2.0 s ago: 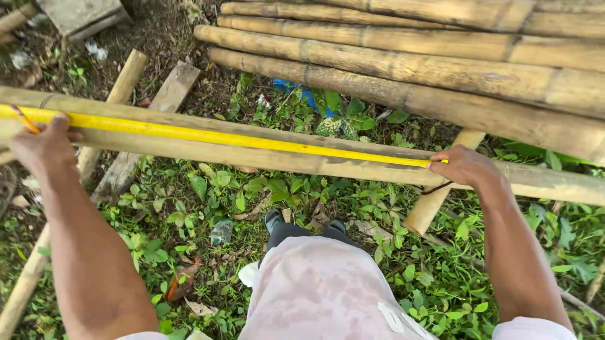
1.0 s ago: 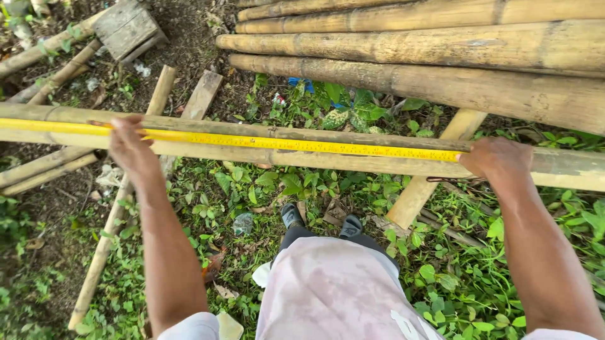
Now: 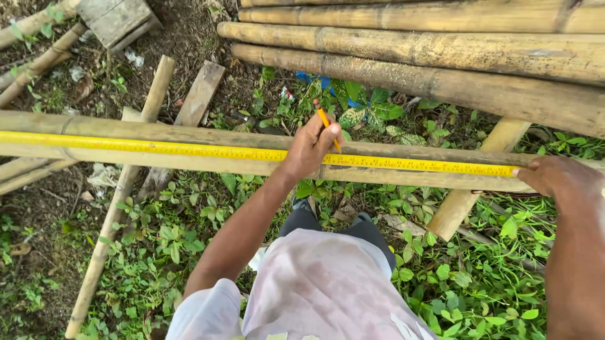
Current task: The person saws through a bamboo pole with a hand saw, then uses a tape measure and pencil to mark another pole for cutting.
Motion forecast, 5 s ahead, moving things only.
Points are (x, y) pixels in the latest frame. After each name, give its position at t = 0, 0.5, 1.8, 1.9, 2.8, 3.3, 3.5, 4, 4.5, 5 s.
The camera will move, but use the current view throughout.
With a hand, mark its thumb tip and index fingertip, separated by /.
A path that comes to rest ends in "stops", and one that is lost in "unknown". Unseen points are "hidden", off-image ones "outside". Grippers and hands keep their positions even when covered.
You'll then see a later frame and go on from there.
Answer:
yellow tape measure: (331, 160) (333, 160) (336, 172) (336, 172) (334, 165) (325, 191) (312, 191) (346, 242) (379, 239) (417, 238)
orange pencil: (326, 122) (325, 123) (328, 129) (328, 128) (325, 126) (216, 199) (193, 199) (325, 245) (340, 243) (381, 247)
left hand: (336, 126)/(336, 130) (336, 126)/(334, 130) (338, 131)/(336, 133) (339, 131)/(336, 133) (335, 128)/(333, 130) (224, 194)/(231, 200) (212, 193)/(219, 194) (327, 256)/(326, 240) (325, 242)/(328, 237) (363, 243)/(363, 241)
right hand: (519, 170)/(533, 166) (515, 171)/(529, 168) (517, 179)/(534, 178) (517, 178)/(533, 179) (515, 175)/(530, 171) (499, 214)/(500, 208) (468, 233)/(470, 230) (417, 244)/(419, 238) (423, 253)/(425, 245) (431, 247)/(430, 233)

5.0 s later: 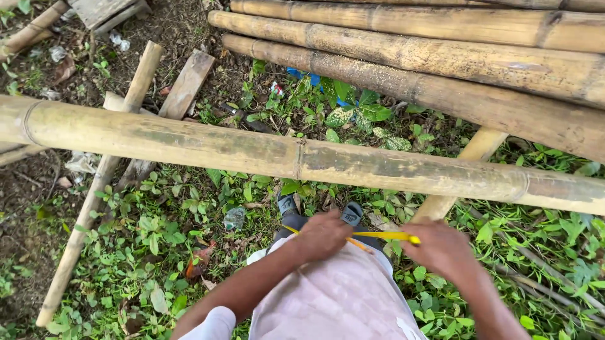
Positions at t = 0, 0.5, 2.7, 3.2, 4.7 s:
orange pencil: (357, 245) (388, 238) (288, 142) (287, 147) (298, 118)
long pale bamboo pole: (300, 159) (300, 159) (287, 146) (290, 147) (294, 129)
hand saw with wooden handle: hidden hidden hidden (330, 176) (309, 236)
left hand: (340, 241)/(341, 238) (374, 238)/(376, 233) (295, 132)/(281, 131) (298, 144)/(281, 138) (314, 131)/(292, 110)
right hand: (405, 245)/(405, 232) (394, 242)/(393, 218) (512, 245)/(529, 247) (316, 257)/(322, 254) (295, 300)/(297, 303)

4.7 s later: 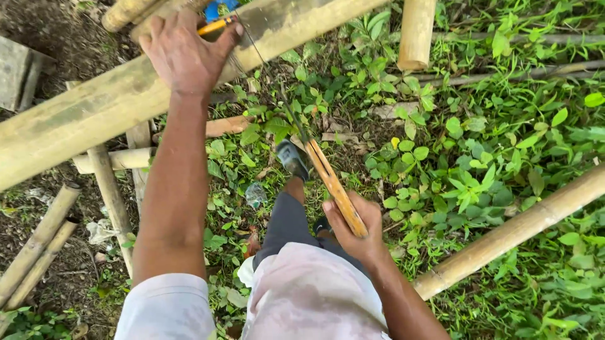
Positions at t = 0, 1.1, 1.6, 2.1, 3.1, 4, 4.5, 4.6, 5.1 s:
orange pencil: (215, 26) (221, 22) (225, 20) (230, 12) (220, 10) outside (229, 6) stops
long pale bamboo pole: (227, 52) (236, 49) (237, 46) (240, 39) (232, 32) (226, 15) (240, 34) stops
hand saw with wooden handle: (302, 137) (296, 100) (311, 127) (321, 138) (285, 64) (288, 72) (312, 122) (326, 135) (320, 108)
left hand: (239, 29)/(202, 23) (223, 26)/(205, 32) (214, 26)/(214, 32) (209, 19)/(210, 28) (201, 18)/(200, 17) outside (210, 14)/(211, 14) (209, 8)/(212, 14) (216, 7)/(212, 12)
right hand: (328, 206)/(332, 209) (322, 173)/(329, 180) (341, 211)/(342, 205) (341, 206)/(343, 199) (307, 142)/(315, 153) (312, 146)/(315, 147) (340, 207)/(344, 198) (354, 221)/(358, 210) (342, 176)/(347, 177)

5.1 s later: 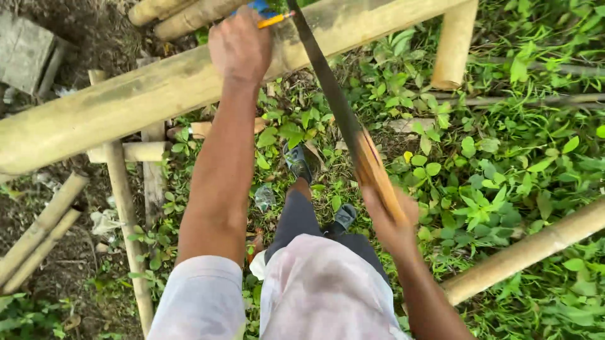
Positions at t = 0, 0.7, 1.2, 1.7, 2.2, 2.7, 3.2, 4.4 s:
orange pencil: (272, 21) (264, 14) (269, 14) (262, 16) (262, 16) (261, 18) (277, 18) (243, 47)
hand saw with wooden handle: (348, 121) (352, 144) (357, 155) (336, 110) (321, 80) (316, 60) (332, 48) (325, 60)
left hand: (256, 19)/(251, 24) (253, 18)/(241, 21) (254, 9)/(248, 9) (247, 19)/(243, 25) (247, 15)/(242, 21) (248, 16)/(239, 16) (263, 23)/(258, 21) (232, 39)/(229, 38)
right hand: (365, 189)/(369, 190) (378, 231)/(380, 220) (379, 229)/(382, 219) (355, 172)/(358, 178) (334, 146)/(339, 146) (329, 127)/(333, 133) (334, 110)/(336, 113) (335, 120)/(343, 121)

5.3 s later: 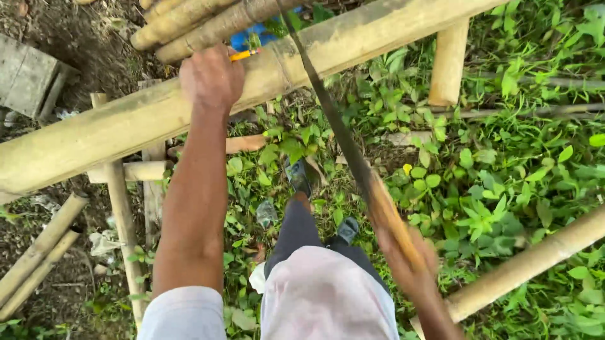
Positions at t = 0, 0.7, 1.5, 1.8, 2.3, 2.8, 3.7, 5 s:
orange pencil: (242, 56) (254, 48) (252, 53) (253, 51) (244, 53) (244, 41) (248, 54) (239, 59)
long pale bamboo pole: (280, 66) (297, 62) (292, 70) (295, 70) (287, 67) (289, 64) (300, 45) (289, 54)
hand saw with wooden handle: (345, 142) (339, 76) (360, 161) (349, 124) (336, 108) (348, 120) (355, 100) (367, 157)
left hand: (230, 55)/(214, 51) (243, 57)/(233, 54) (239, 58)/(231, 57) (251, 55)/(234, 47) (242, 59)/(227, 51) (246, 43)/(225, 38) (233, 50)/(231, 59) (227, 56)/(224, 60)
right hand: (372, 219)/(374, 212) (347, 145)/(351, 151) (393, 245)/(402, 231) (367, 197)/(371, 193) (356, 181)/(359, 181) (371, 196)/(377, 196) (380, 179)/(383, 176) (407, 261)/(412, 243)

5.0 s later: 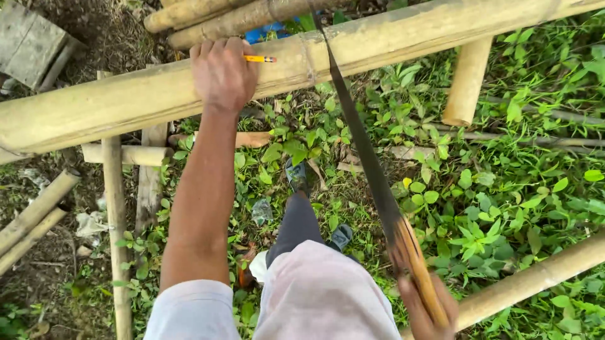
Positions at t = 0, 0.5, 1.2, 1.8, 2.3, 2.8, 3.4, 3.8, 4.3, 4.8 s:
orange pencil: (257, 59) (264, 66) (270, 83) (265, 64) (272, 48) (265, 59) (261, 70) (267, 64) (270, 62) (264, 64)
long pale bamboo pole: (307, 59) (312, 69) (316, 85) (317, 70) (322, 63) (316, 69) (313, 77) (318, 73) stops
hand saw with wooden handle: (373, 170) (377, 184) (356, 113) (354, 99) (358, 86) (352, 92) (365, 158) (354, 102) (357, 109) (361, 127)
left hand: (245, 54)/(242, 58) (249, 62)/(246, 66) (257, 70)/(250, 69) (253, 65)/(247, 55) (259, 63)/(245, 52) (256, 65)/(245, 49) (253, 64)/(246, 57) (258, 63)/(246, 45) (262, 69)/(252, 63) (260, 66)/(249, 60)
right hand: (403, 277)/(409, 259) (395, 264)/(400, 251) (369, 173)/(373, 178) (358, 166)/(364, 171) (359, 149)/(363, 161) (358, 154)/(363, 159) (384, 237)/(390, 226) (360, 161)/(364, 163) (365, 177)/(368, 180) (370, 197)/(374, 200)

